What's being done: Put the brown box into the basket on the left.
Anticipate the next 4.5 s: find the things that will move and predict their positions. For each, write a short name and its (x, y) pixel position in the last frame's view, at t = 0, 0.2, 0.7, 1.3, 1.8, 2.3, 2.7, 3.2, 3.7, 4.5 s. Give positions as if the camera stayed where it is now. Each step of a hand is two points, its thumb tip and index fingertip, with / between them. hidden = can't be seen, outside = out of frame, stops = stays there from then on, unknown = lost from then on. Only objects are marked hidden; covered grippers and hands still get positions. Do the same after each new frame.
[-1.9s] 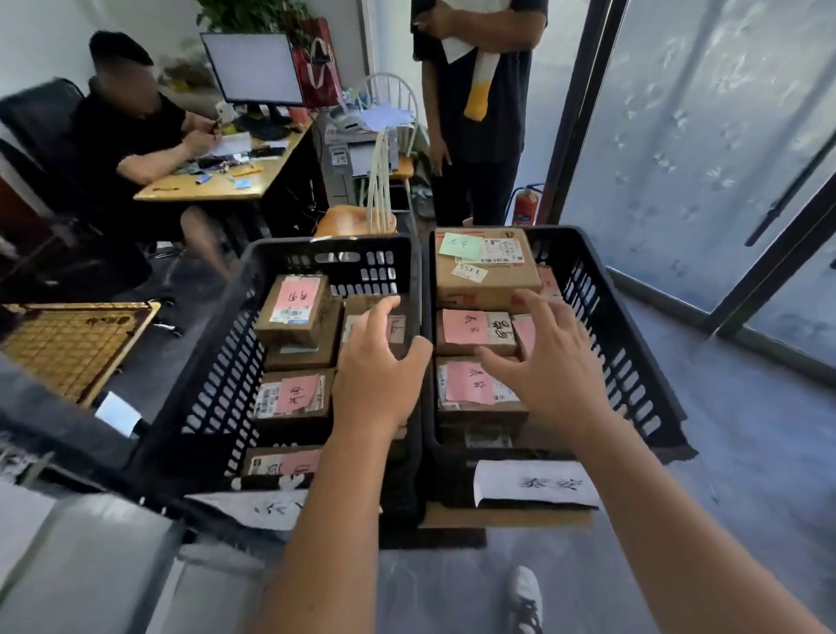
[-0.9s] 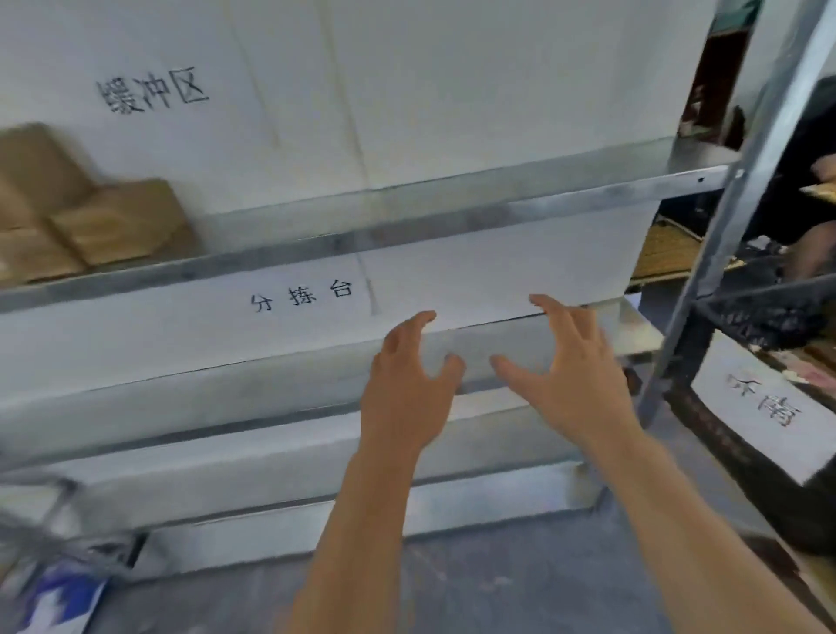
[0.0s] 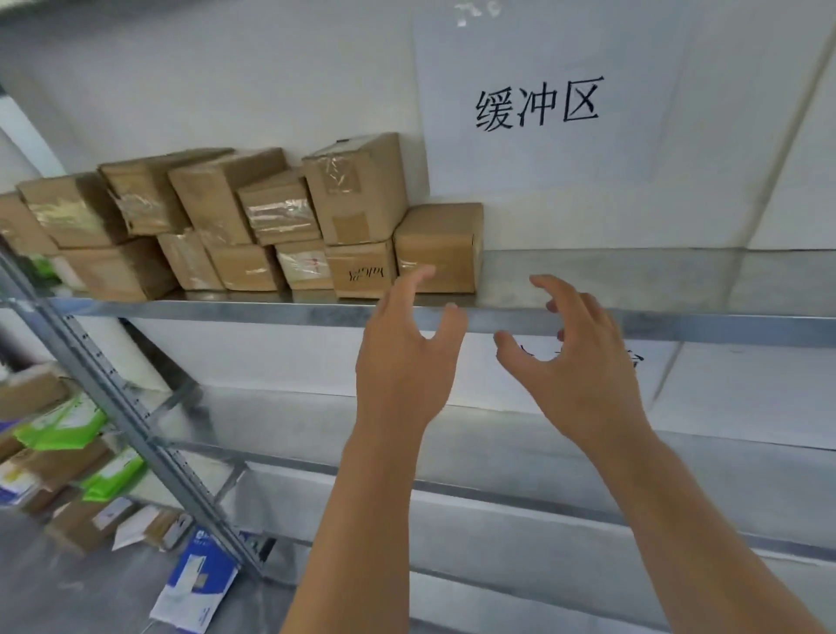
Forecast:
brown box with pink note and QR-code label: (440, 246) (440, 246) (466, 249) (500, 224) (701, 439) outside hidden hidden hidden hidden
left hand: (450, 301)/(433, 261) (447, 255)/(432, 223) (442, 219)/(418, 208) (482, 276)/(456, 221) (610, 395)/(631, 422) outside unknown
right hand: (500, 337)/(535, 279) (502, 270)/(529, 226) (502, 206)/(496, 225) (573, 260)/(564, 204) outside/(817, 476) unknown

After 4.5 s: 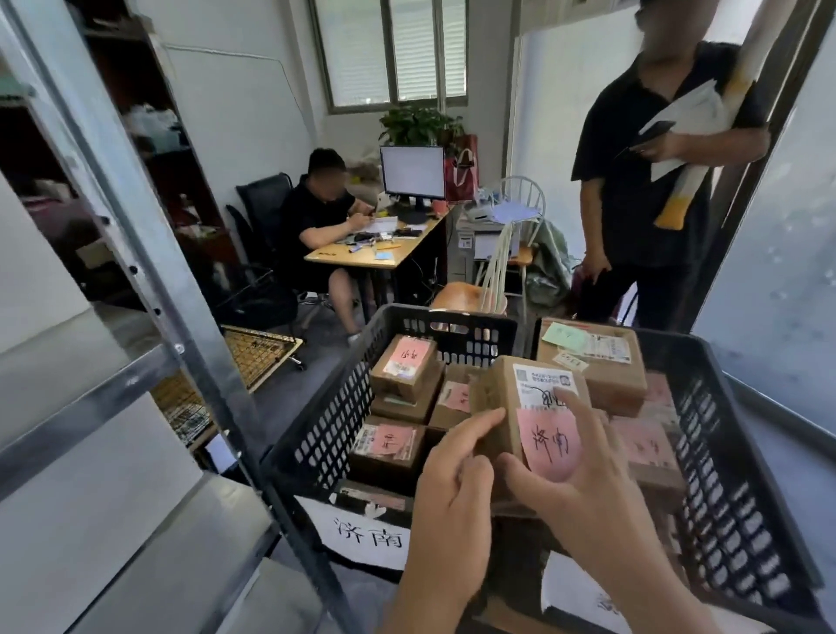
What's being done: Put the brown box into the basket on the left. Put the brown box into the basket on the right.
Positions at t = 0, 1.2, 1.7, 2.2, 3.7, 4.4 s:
brown box with pink note and QR-code label: (533, 425) (453, 337) (447, 349) (438, 333) hidden hidden
left hand: (476, 449)/(503, 407) (361, 337)/(364, 326) (371, 342)/(375, 333) (376, 349)/(371, 341) outside unknown
right hand: (501, 469)/(550, 390) (422, 339)/(465, 319) (418, 344)/(462, 335) (417, 321)/(465, 304) outside unknown

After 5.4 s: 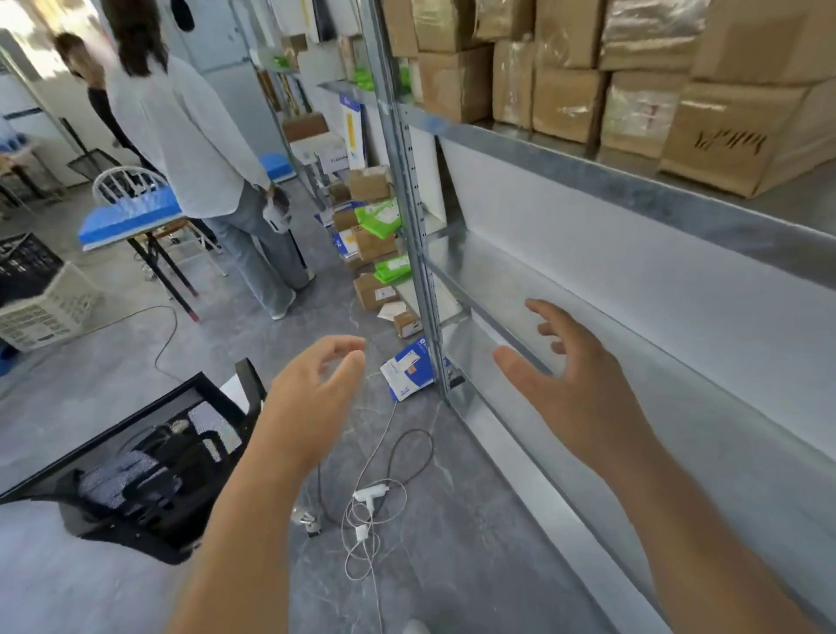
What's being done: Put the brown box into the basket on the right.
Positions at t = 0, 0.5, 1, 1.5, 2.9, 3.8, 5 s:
tall taped brown box with pink note: (768, 39) (768, 39) (768, 39) outside hidden hidden hidden
left hand: (354, 351)/(371, 342) (493, 166)/(513, 162) outside outside unknown
right hand: (501, 346)/(528, 297) (551, 156)/(614, 114) outside outside unknown

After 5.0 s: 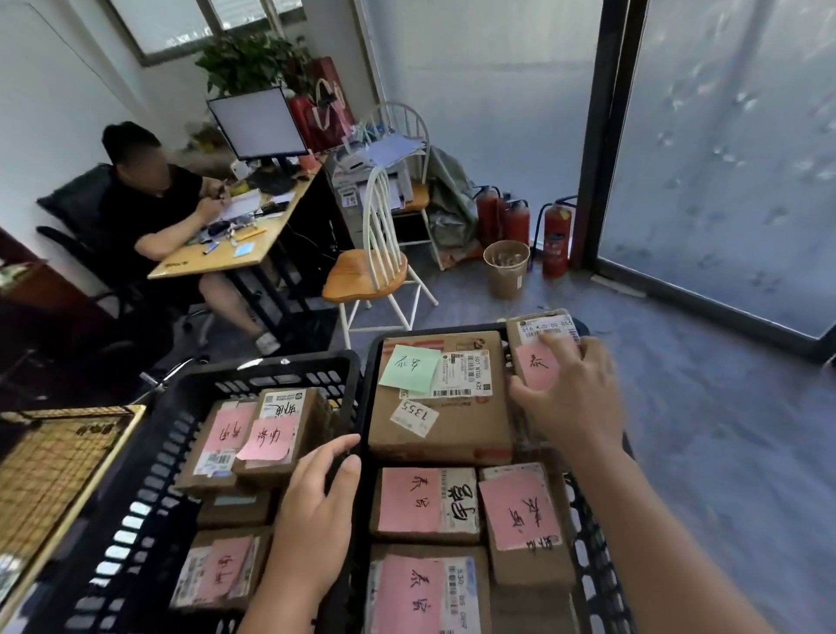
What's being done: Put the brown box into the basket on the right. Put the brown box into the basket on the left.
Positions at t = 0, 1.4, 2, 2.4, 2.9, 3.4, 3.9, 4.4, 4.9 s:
tall taped brown box with pink note: (545, 357) hidden hidden hidden hidden hidden hidden hidden (561, 374)

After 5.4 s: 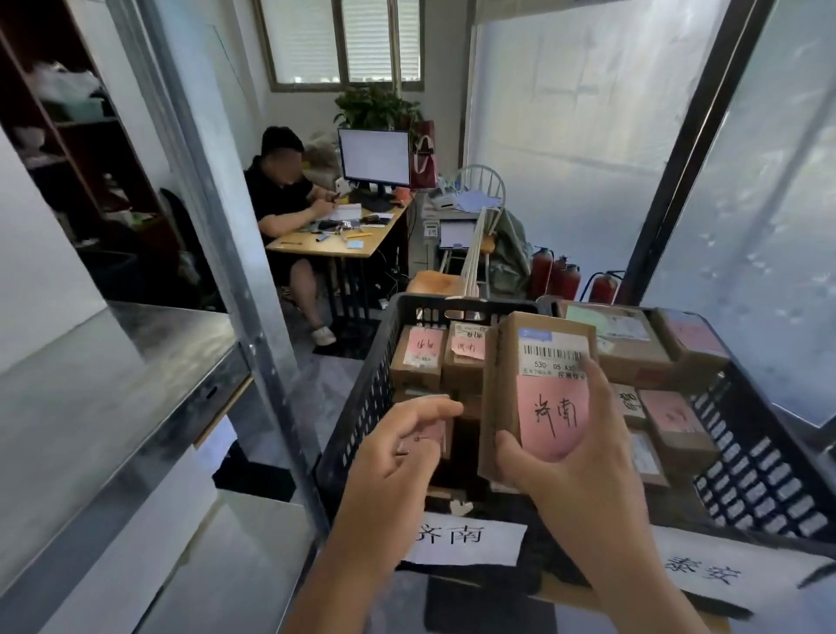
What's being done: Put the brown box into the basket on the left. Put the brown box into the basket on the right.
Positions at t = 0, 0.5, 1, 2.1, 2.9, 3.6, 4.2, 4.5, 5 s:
long brown box with black writing and pink note: (538, 399) (522, 311) (515, 322) (521, 330) (509, 347) (508, 357) stops
left hand: (432, 434)/(465, 408) (418, 312)/(440, 293) (424, 308)/(438, 295) (464, 390)/(468, 356) (464, 390)/(467, 354) (451, 339)/(442, 309) (421, 476)/(359, 436) unknown
right hand: (494, 440)/(582, 350) (490, 325)/(541, 287) (493, 331)/(511, 317) (500, 361)/(504, 334) (476, 355)/(500, 338) (495, 325)/(514, 296) (457, 452)/(421, 387) outside unknown

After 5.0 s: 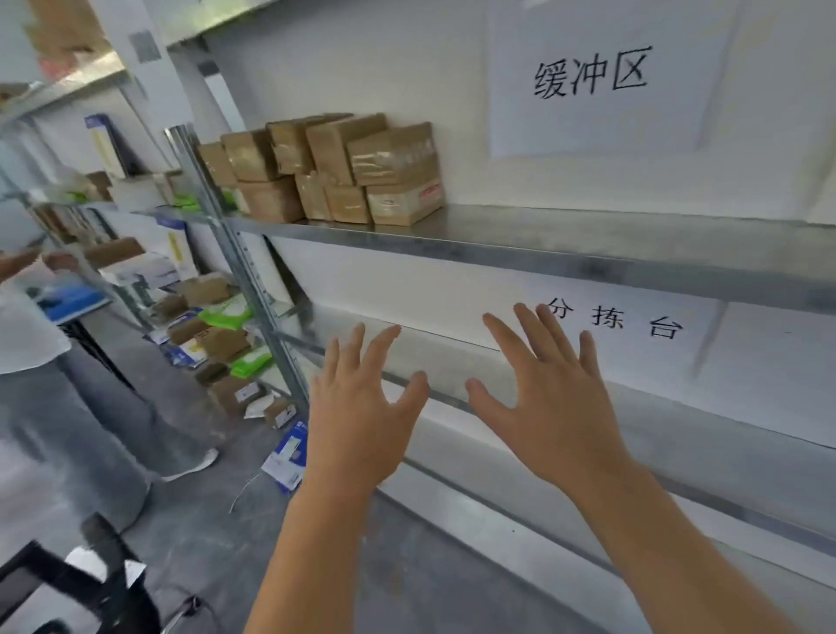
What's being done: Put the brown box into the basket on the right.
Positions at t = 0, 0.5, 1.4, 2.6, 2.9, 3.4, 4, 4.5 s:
clear-taped brown box with pink note, marked 1-4: (392, 153) (392, 153) (413, 174) outside outside hidden hidden hidden
left hand: (420, 369)/(398, 318) (345, 268)/(331, 239) (356, 168)/(356, 162) (790, 273)/(834, 202) outside unknown
right hand: (475, 376)/(491, 312) (371, 251)/(389, 220) (391, 130)/(399, 139) outside unknown

